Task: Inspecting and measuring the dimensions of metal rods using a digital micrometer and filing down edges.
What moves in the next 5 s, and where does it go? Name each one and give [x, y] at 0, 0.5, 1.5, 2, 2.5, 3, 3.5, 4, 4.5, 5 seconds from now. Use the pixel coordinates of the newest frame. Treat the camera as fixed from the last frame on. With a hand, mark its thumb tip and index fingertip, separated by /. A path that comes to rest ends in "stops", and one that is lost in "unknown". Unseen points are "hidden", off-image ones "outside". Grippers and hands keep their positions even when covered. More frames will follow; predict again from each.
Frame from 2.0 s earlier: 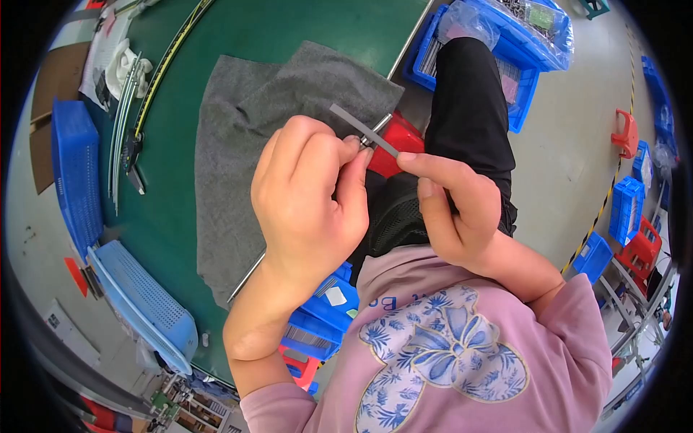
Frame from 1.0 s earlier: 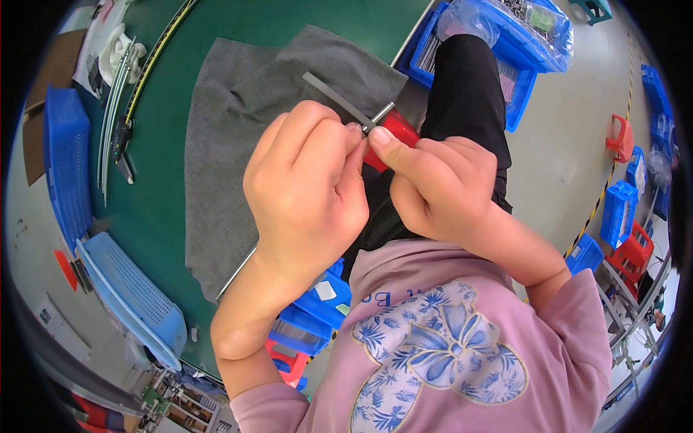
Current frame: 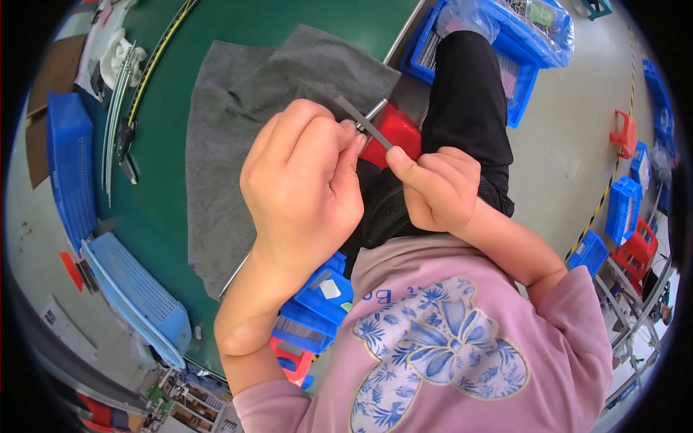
flat grey hand file: [366, 124] [345, 105] [378, 137] [336, 91] [371, 128] [332, 93] [355, 113] [325, 88] [360, 118] [356, 118]
steel rod with collared ends: [361, 127] [359, 126] [361, 130] [359, 123] [360, 126] [358, 124] [360, 125] [368, 113] [359, 124] [358, 125]
right hand: [413, 167]/[393, 145] [401, 155]/[380, 133] [436, 182]/[406, 155] [404, 154]/[381, 132] [418, 174]/[395, 148] [410, 157]/[381, 133] [418, 170]/[393, 146] [407, 156]/[381, 132] [423, 168]/[395, 146] [415, 168]/[391, 147]

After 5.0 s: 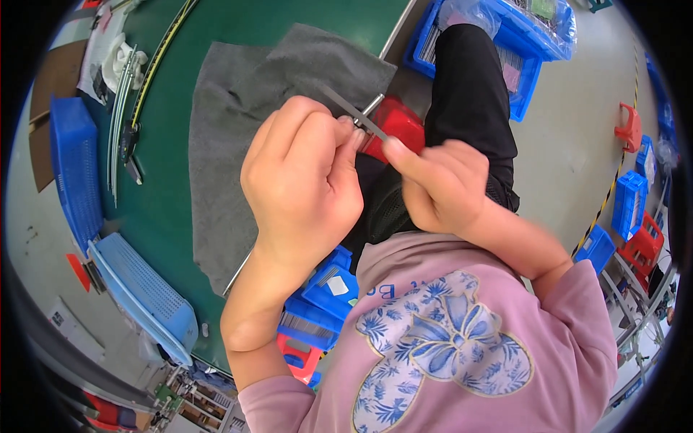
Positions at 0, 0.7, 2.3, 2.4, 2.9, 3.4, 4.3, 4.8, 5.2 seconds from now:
flat grey hand file: [357, 115] [356, 115] [415, 141] [414, 139] [412, 48] [353, 105] [306, 108] [277, 112] [354, 29]
steel rod with collared ends: [358, 121] [356, 122] [356, 125] [356, 125] [304, 152] [308, 136] [108, 344] [190, 250] [265, 182]
grey cloth: [243, 119] [243, 119] [243, 119] [243, 119] [243, 119] [235, 141] [275, 163] [272, 146] [272, 146]
left hand: [350, 137]/[339, 140] [349, 137]/[337, 139] [349, 139]/[336, 144] [349, 139]/[336, 144] [326, 133]/[315, 129] [327, 121]/[318, 118] unknown
right hand: [417, 163]/[392, 143] [406, 156]/[384, 135] [454, 185]/[441, 162] [454, 183]/[441, 161] [413, 114]/[423, 64] [341, 110]/[342, 100] [394, 52]/[357, 61] [314, 173]/[314, 197] [373, 83]/[375, 104]

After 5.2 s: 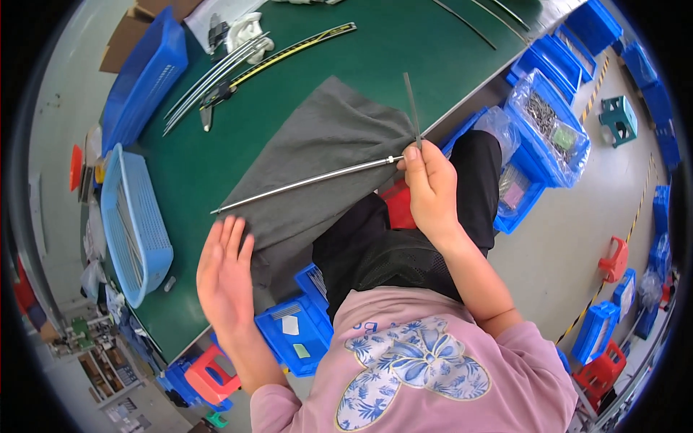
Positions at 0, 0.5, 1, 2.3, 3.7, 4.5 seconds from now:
flat grey hand file: [413, 110] [438, 134] [427, 160] [400, 177] [399, 175] [386, 149]
steel rod with collared ends: [306, 182] [382, 168] [379, 172] [392, 171] stops
left hand: [209, 239]/[221, 215] [373, 180]/[375, 165] [372, 177]/[379, 160] [380, 177]/[378, 174] stops
right hand: [409, 149]/[403, 165] [436, 176]/[430, 190] [450, 193]/[441, 203] [405, 212]/[405, 204] [414, 212]/[411, 205] [402, 203]/[399, 194]

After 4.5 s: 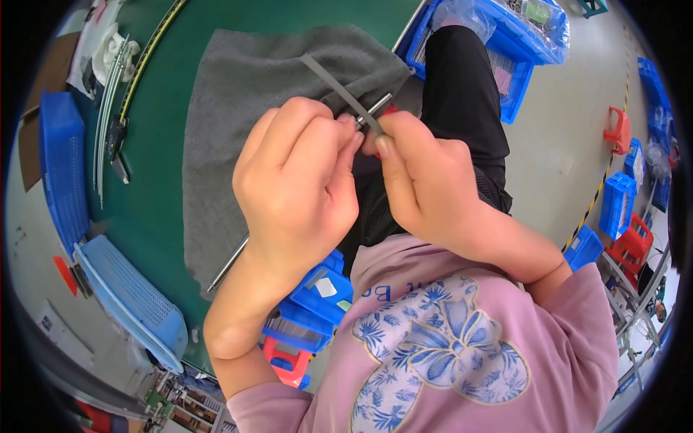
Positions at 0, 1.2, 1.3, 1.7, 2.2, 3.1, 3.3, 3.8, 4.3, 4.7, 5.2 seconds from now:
flat grey hand file: [342, 92] [338, 89] [386, 127] [380, 126] [341, 91] [336, 88] [352, 100] [371, 122] [335, 94] [331, 91] [365, 112]
right hand: [392, 155]/[384, 146] [403, 145]/[394, 136] [424, 168]/[414, 160] [422, 175]/[414, 163] [397, 156]/[388, 141] [394, 155]/[389, 144] [403, 158]/[397, 145] [409, 169]/[404, 154] [393, 153]/[387, 140] [397, 152]/[389, 138] [405, 159]/[401, 146]

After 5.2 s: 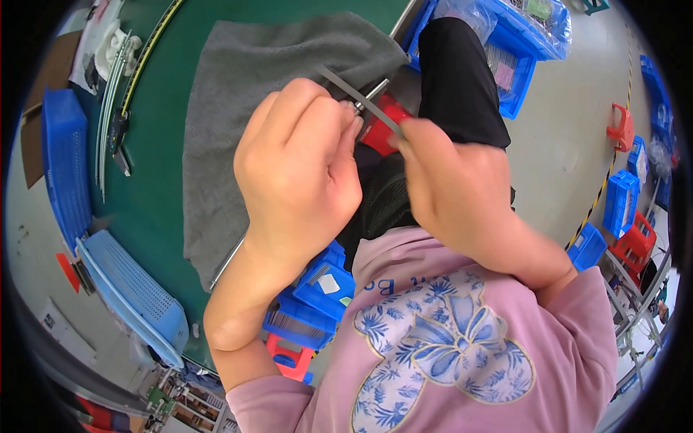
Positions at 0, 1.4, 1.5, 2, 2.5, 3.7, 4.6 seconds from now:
flat grey hand file: [364, 101] [368, 113] [358, 99] [353, 104] [300, 121] [374, 120] [423, 140]
steel rod with collared ends: hidden [358, 113] [359, 108] [353, 111] [310, 130] [358, 113] [355, 114]
right hand: [405, 148]/[401, 135] [390, 147]/[396, 140] [383, 141]/[391, 134] [406, 152]/[399, 138] [356, 176]/[364, 163] [404, 155]/[399, 141] [439, 169]/[430, 160]

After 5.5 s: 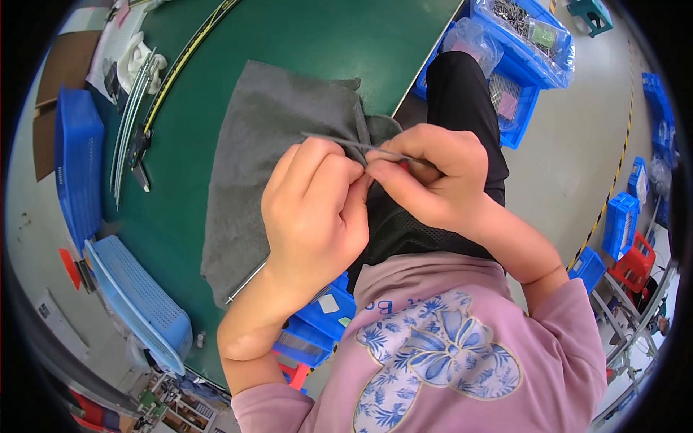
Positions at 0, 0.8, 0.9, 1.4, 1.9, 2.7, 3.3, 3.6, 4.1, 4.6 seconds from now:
flat grey hand file: [360, 146] [428, 77] [433, 80] [451, 88] [404, 91] [390, 163] [376, 154] [381, 156] [397, 165] [392, 168]
steel rod with collared ends: [251, 277] [342, 186] [342, 188] [344, 187] [336, 190] [365, 154] [365, 152] [367, 153] [366, 151] hidden
right hand: [375, 170]/[383, 158] [407, 147]/[414, 138] [409, 151]/[409, 139] [414, 158]/[417, 140] [391, 147]/[392, 136] [423, 202]/[417, 193] [403, 199]/[399, 190] [413, 196]/[406, 190] [429, 209]/[422, 201] [426, 210]/[418, 202]

